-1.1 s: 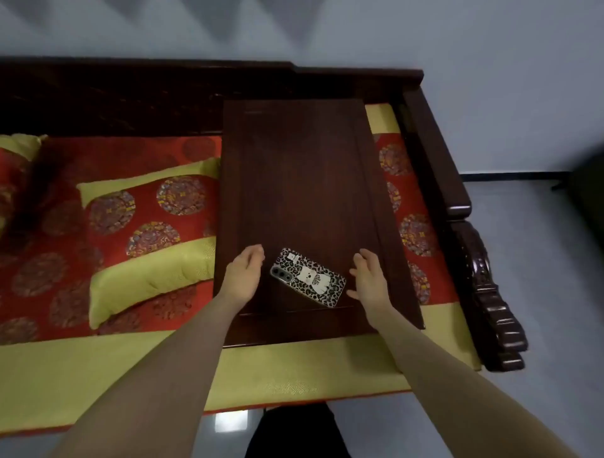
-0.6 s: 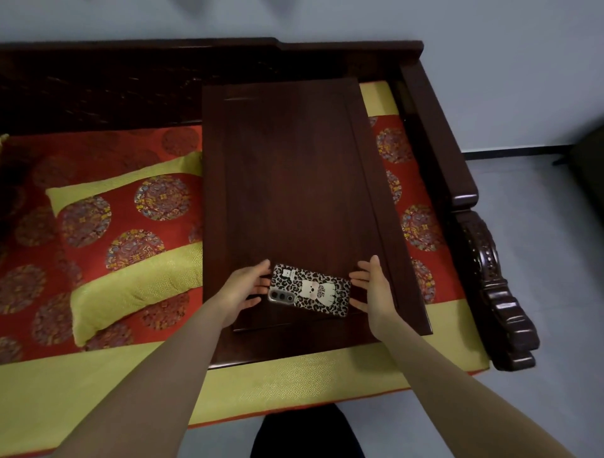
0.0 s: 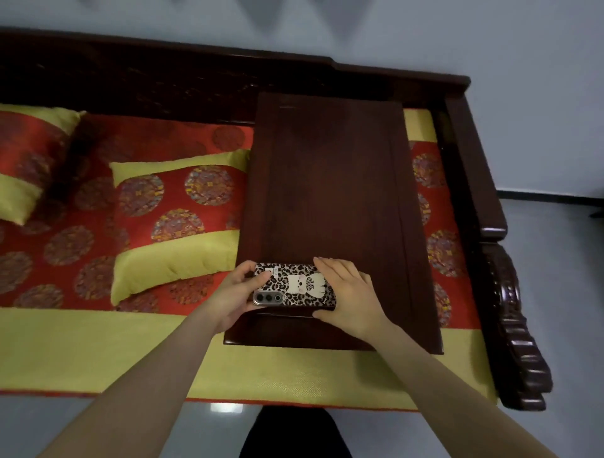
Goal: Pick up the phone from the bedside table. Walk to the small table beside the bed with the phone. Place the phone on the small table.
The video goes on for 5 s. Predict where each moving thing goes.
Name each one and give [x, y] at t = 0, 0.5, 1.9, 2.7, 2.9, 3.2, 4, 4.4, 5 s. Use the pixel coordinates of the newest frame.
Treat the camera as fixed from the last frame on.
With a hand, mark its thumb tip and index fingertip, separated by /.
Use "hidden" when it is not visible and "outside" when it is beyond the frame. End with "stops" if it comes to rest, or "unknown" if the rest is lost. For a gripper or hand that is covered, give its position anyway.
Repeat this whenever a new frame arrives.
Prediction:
phone in leopard-print case: [294, 286] [65, 381] hidden outside outside outside outside outside outside
left hand: [272, 274]/[268, 273] outside/[7, 377] unknown
right hand: [312, 314]/[316, 256] [107, 391]/[62, 334] unknown

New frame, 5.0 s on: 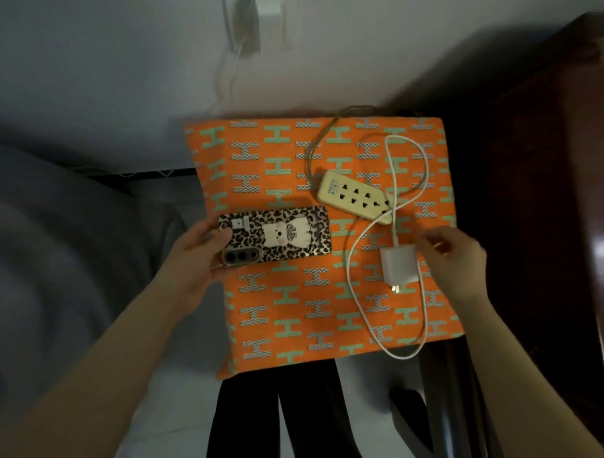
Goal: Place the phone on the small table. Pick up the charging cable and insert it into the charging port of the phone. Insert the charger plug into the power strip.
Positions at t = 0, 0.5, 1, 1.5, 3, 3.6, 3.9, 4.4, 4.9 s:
phone in leopard-print case: [276, 235] [285, 238] [280, 244] [281, 250] [295, 261] [304, 269] stops
white charger with cable: [398, 264] [398, 265] [412, 276] [410, 286] [396, 269] [416, 249] [413, 198] [372, 188] [370, 188]
left hand: [229, 233]/[233, 217] [240, 236]/[246, 222] [235, 250]/[248, 235] [234, 258]/[248, 240] [271, 231]/[281, 221] [309, 208]/[301, 192] [342, 210]/[348, 167] [341, 212]/[340, 177] [341, 211]/[342, 178]
right hand: [423, 237]/[422, 234] [420, 244]/[424, 246] [387, 240]/[377, 227] [369, 247]/[363, 234] [392, 252]/[399, 246] [408, 247]/[407, 235] [405, 198]/[418, 184] [360, 195]/[374, 181] [359, 199]/[372, 183]

